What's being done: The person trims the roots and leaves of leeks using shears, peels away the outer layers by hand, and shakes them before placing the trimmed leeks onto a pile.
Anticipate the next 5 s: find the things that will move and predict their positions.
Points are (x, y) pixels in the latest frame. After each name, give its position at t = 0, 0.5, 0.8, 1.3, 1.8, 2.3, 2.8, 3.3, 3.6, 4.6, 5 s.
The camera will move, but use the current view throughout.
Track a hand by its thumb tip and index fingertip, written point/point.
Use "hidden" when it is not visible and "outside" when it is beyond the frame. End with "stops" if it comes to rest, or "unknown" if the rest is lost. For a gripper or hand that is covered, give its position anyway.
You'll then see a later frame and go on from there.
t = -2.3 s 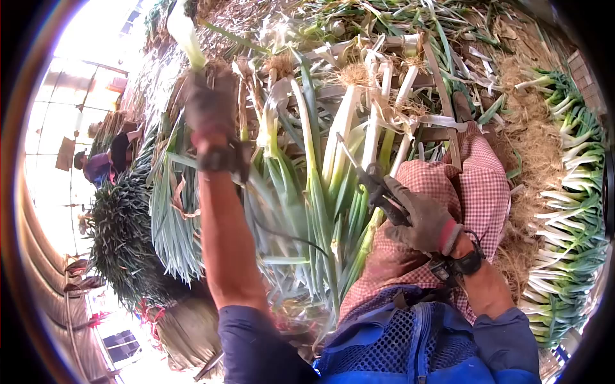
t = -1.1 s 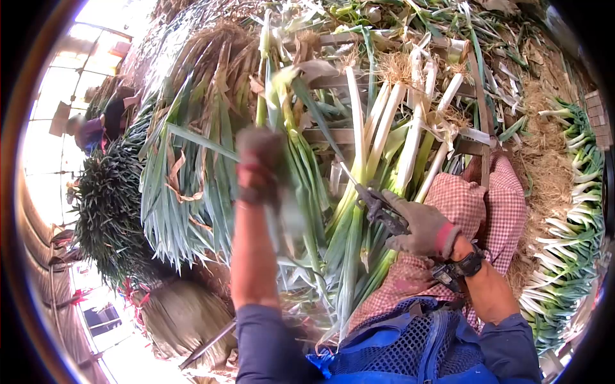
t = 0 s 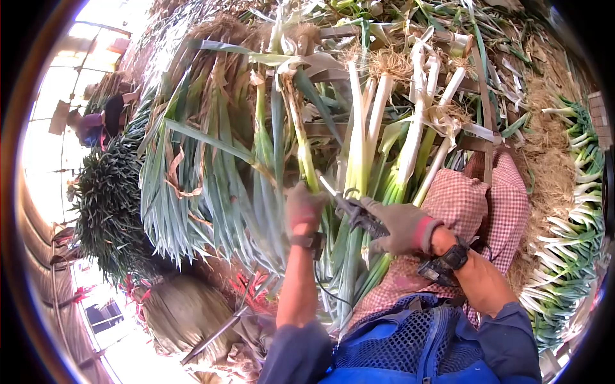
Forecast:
black shears with metal tip: (359, 215) (330, 153) (321, 145) (352, 181) (405, 147) (379, 223) (365, 220) (350, 217) (333, 168) (354, 167) (389, 212)
leek with green leaves: (305, 158) (307, 164) (309, 168) (320, 180) (392, 221) (391, 171) stops
leek with green leaves: (262, 139) (262, 139) (262, 139) (262, 139) (262, 139) (262, 124) (288, 135) (302, 156) (303, 150) (321, 180) (377, 177)
left hand: (323, 190)/(312, 187) (326, 202)/(315, 196) (328, 204)/(319, 201) (336, 218)/(325, 213) (378, 261)/(365, 247) (267, 136)/(248, 130) (305, 175)/(296, 177) (311, 178)/(299, 171) (317, 181)/(310, 175) (330, 227)/(326, 219) (373, 253)/(370, 239)
right hand: (373, 243)/(367, 191) (343, 175)/(340, 132) (338, 170)/(336, 129) (370, 212)/(367, 165) (411, 181)/(419, 132) (388, 256)/(387, 198) (378, 250)/(373, 196) (368, 244)/(358, 197) (349, 196)/(344, 151) (369, 198)/(363, 151) (404, 242)/(399, 183)

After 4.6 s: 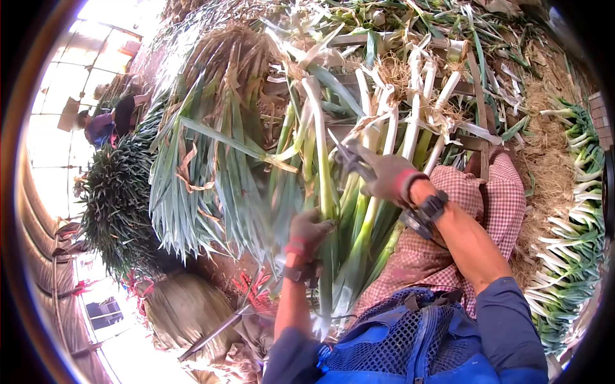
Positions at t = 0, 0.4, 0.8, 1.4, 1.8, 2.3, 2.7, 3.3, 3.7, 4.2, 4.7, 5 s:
black shears with metal tip: (354, 161) (385, 200) (403, 177) (383, 183) (384, 185) (386, 185) (386, 187) (389, 179) (409, 157) (376, 189) (372, 194) (368, 185)
leek with green leaves: (324, 173) (374, 169) (367, 160) (367, 160) (367, 160) hidden hidden hidden hidden hidden hidden hidden
leek with green leaves: hidden hidden hidden hidden hidden hidden hidden (305, 128) (305, 128) (305, 128) (301, 123) (324, 134)
handful of loose leek leaves: hidden hidden hidden hidden hidden (315, 135) (314, 143) (322, 98) (366, 62) (325, 46) stops
left hand: (332, 220)/(329, 213) (372, 242)/(369, 230) (352, 199)/(338, 184) (343, 189)/(336, 181) (344, 190)/(343, 183) (333, 180)/(331, 164) (324, 181)/(324, 167) (305, 98)/(317, 87) (330, 34)/(326, 33) (323, 187)/(320, 182) (300, 137)/(293, 129) (326, 155)/(313, 149)
right hand: (367, 189)/(362, 147) (399, 228)/(394, 174) (413, 206)/(412, 154) (394, 215)/(394, 166) (396, 214)/(398, 168) (399, 216)/(399, 172) (397, 214)/(396, 171) (397, 209)/(397, 163) (403, 184)/(418, 148) (382, 217)/(385, 172) (377, 221)/(379, 176) (374, 214)/(375, 171)

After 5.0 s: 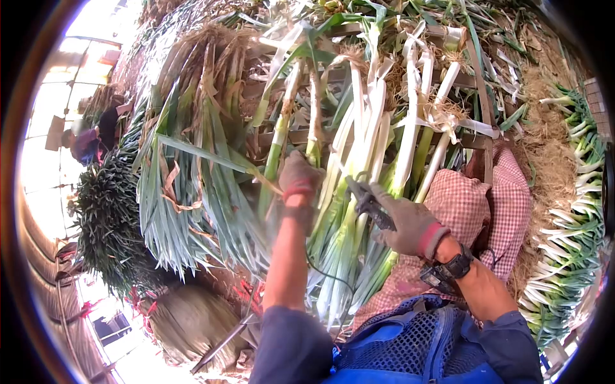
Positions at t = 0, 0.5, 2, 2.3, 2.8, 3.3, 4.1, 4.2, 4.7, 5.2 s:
black shears with metal tip: (367, 202) (345, 161) (367, 147) (373, 158) (338, 216) (327, 149) (358, 203) (356, 205) (351, 230) (348, 241)
leek with green leaves: (314, 144) (316, 144) (345, 169) (332, 180) stops
leek with green leaves: (279, 139) (279, 139) (279, 139) (279, 139) (285, 163) (289, 157) (280, 161) (283, 166) (291, 174) (301, 187)
left hand: (317, 164)/(303, 158) (320, 160)/(308, 160) (352, 212)/(339, 208) (299, 178)/(292, 174) (287, 184)/(277, 175) (286, 183)/(274, 174) (278, 182)/(270, 177) (286, 187)/(276, 177) (288, 201)/(278, 195) (306, 212)/(294, 212)
right hand: (376, 234)/(375, 184) (358, 186)/(355, 148) (377, 175)/(382, 131) (378, 188)/(384, 140) (351, 243)/(342, 198) (336, 179)/(338, 150) (366, 230)/(367, 183) (363, 236)/(363, 187) (362, 257)/(358, 208) (359, 268)/(357, 218)

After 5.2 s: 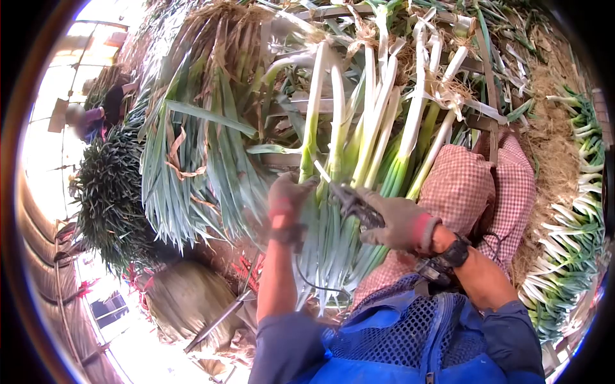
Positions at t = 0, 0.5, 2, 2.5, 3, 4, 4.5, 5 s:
black shears with metal tip: (354, 204) (351, 125) (432, 153) (538, 201) hidden hidden hidden hidden
bunch of peeled leeks: hidden hidden (308, 172) (369, 134) (366, 129) (330, 151) (361, 138) (374, 158)
left hand: (311, 179)/(299, 179) (320, 179)/(312, 181) (326, 202)/(320, 191) (386, 156)/(371, 144) (376, 159)/(364, 146) (342, 186)/(342, 171) (363, 176)/(358, 157) (387, 197)/(364, 151)
right hand: (363, 233)/(363, 183) (361, 151)/(361, 112) (440, 190)/(447, 129) (531, 215)/(543, 198) (403, 147)/(408, 131) (394, 119)/(391, 119) (372, 106)/(372, 114) (386, 138)/(371, 133)

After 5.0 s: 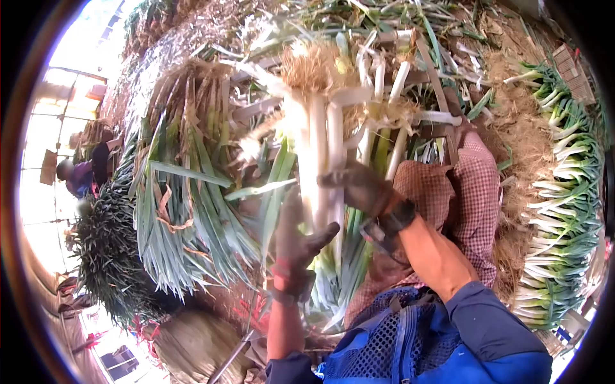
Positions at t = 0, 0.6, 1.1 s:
bunch of peeled leeks: (322, 192) (313, 211) (315, 229)
left hand: (341, 224)/(315, 188) (350, 239)/(323, 204) (352, 252)/(333, 221)
right hand: (328, 173)/(315, 172) (323, 236)/(328, 223) (326, 255)/(331, 240)

